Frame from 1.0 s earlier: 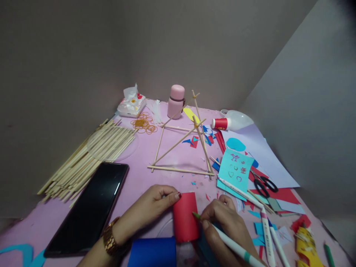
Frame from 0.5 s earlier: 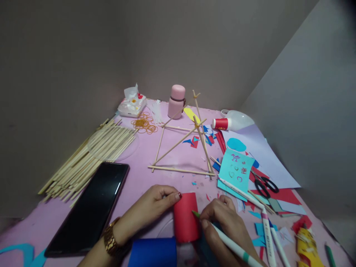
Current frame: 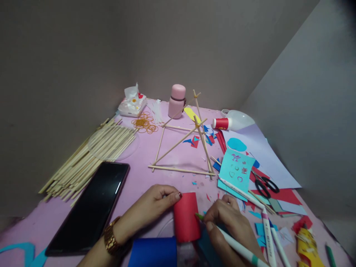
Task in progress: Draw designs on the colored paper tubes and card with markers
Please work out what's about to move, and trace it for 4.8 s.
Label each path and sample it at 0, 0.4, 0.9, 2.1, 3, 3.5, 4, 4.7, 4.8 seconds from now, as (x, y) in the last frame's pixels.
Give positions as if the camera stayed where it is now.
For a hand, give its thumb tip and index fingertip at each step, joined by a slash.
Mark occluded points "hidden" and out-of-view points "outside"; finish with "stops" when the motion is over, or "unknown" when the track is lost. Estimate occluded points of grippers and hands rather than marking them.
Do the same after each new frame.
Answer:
white marker with green tip and band: (236, 246) (233, 252) (233, 251) (224, 255) (233, 252) (232, 249) (236, 245) (231, 246) (230, 246)
right hand: (213, 221)/(211, 234) (211, 226)/(209, 241) (210, 228)/(206, 238) (201, 225)/(202, 243) (212, 227)/(209, 240) (211, 223)/(208, 237) (214, 221)/(212, 234) (210, 221)/(206, 232) (209, 220)/(205, 233)

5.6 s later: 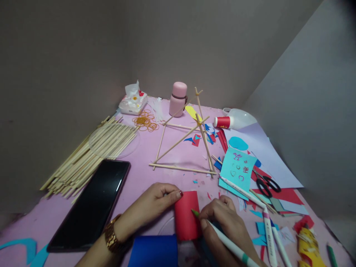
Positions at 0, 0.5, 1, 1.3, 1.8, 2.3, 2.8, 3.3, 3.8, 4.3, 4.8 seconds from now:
white marker with green tip and band: (230, 243) (225, 241) (245, 234) (240, 238) (234, 242) (230, 239) (233, 237) (233, 239) (234, 245) (234, 241) (237, 251)
right hand: (209, 217)/(204, 229) (205, 216)/(199, 226) (218, 210)/(213, 219) (215, 214)/(211, 225) (211, 215)/(208, 229) (208, 214)/(204, 225) (211, 213)/(207, 223) (212, 214)/(208, 227) (211, 223)/(208, 235) (212, 216)/(208, 229) (211, 226)/(211, 242)

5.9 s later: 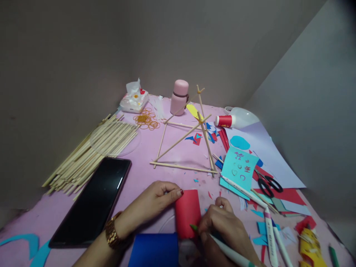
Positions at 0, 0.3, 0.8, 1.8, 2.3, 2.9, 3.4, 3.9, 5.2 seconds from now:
white marker with green tip and band: (228, 251) (232, 248) (237, 246) (232, 251) (235, 248) (239, 246) (263, 239) (251, 223) (296, 256)
dark blue paper tube: (155, 250) (155, 250) (155, 250) (155, 250) (155, 250) (155, 250) (158, 237) (156, 239) (150, 258)
turquoise paper tube with heart: hidden hidden hidden hidden hidden (208, 245) (216, 237) (218, 239) (218, 236)
left hand: (184, 192)/(177, 206) (182, 193)/(177, 207) (183, 193)/(177, 206) (183, 192)/(177, 205) (183, 192)/(178, 205) (182, 189)/(171, 202) (181, 180)/(176, 194) (182, 181)/(178, 193) (122, 180)/(126, 174)
right hand: (202, 221)/(205, 241) (207, 220)/(208, 238) (213, 224)/(212, 236) (211, 225)/(209, 240) (214, 225)/(211, 239) (218, 225)/(216, 235) (231, 209)/(226, 214) (224, 195)/(215, 193) (273, 228)/(262, 224)

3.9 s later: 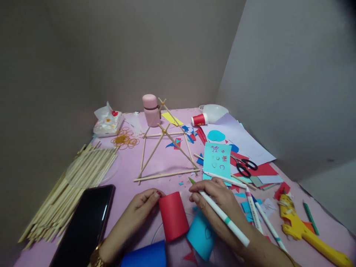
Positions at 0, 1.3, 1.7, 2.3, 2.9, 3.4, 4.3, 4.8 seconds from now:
white marker with green tip and band: (219, 211) (263, 226) (262, 231) (261, 235) (244, 221) (234, 211) (252, 208) (258, 204)
red paper tube: (174, 215) (173, 217) (173, 217) (181, 213) (196, 204) (203, 212) (213, 221) (213, 221)
dark blue paper tube: (145, 257) outside outside (147, 261) (161, 207) (168, 203) (177, 207) (177, 207)
turquoise paper tube with heart: (202, 235) (205, 232) (205, 232) (212, 236) (211, 252) (212, 264) outside outside
red paper tube: hidden outside outside outside outside (144, 257) (151, 254) (151, 254)
left hand: (163, 192)/(164, 205) (95, 213)/(103, 205) unknown
right hand: (195, 194)/(189, 195) (242, 208)/(237, 207) (244, 216)/(238, 214) (245, 218)/(236, 217) (230, 211)/(226, 207) (225, 213)/(221, 204) (243, 194)/(234, 191) (245, 192)/(239, 191)

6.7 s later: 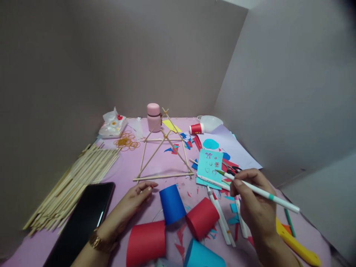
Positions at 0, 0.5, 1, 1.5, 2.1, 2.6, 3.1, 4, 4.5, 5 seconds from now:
white marker with green tip and band: hidden (325, 193) (277, 185) (264, 180) (229, 174) (221, 174) stops
white marker with dark tip: (220, 220) (220, 220) (220, 220) (220, 220) (220, 220) (220, 220) (220, 220) (216, 195) (228, 167) (220, 170)
turquoise card with doodles: (210, 167) (210, 167) (210, 167) (210, 167) (210, 167) (210, 167) (210, 167) (210, 167) (210, 167) (212, 160)
left hand: (155, 186)/(156, 185) (157, 186)/(158, 185) (160, 188)/(160, 186) (161, 188)/(160, 187) (161, 188)/(161, 187) (159, 187)/(160, 186) (162, 187)/(160, 186) (159, 187)/(159, 187) stops
right hand: (235, 179)/(237, 183) (278, 176)/(285, 180) (247, 175)/(248, 179) (237, 171)/(236, 172) (222, 173)/(212, 170) (238, 178)/(230, 173) (241, 212)/(235, 201) (227, 216)/(216, 198) (223, 162)/(215, 167) (211, 166)/(210, 174)

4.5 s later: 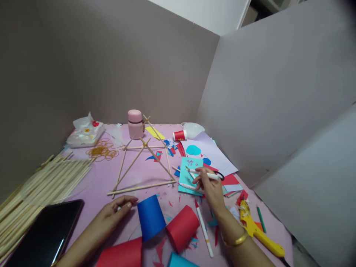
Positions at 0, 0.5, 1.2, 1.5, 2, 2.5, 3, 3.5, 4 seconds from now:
white marker with dark tip: (206, 174) (200, 178) (201, 177) (202, 176) (209, 174) (213, 176) (207, 177) (211, 178) (206, 178)
turquoise card with doodles: (190, 172) (194, 167) (199, 168) (200, 168) (200, 167) (197, 173) stops
right hand: (203, 169)/(196, 174) (192, 174)/(192, 182) (192, 176)/(192, 184) (193, 176)/(194, 184) (195, 173)/(196, 180) (198, 178)/(198, 183) (197, 183)/(199, 186) (198, 177)/(199, 182) (195, 178)/(197, 184)

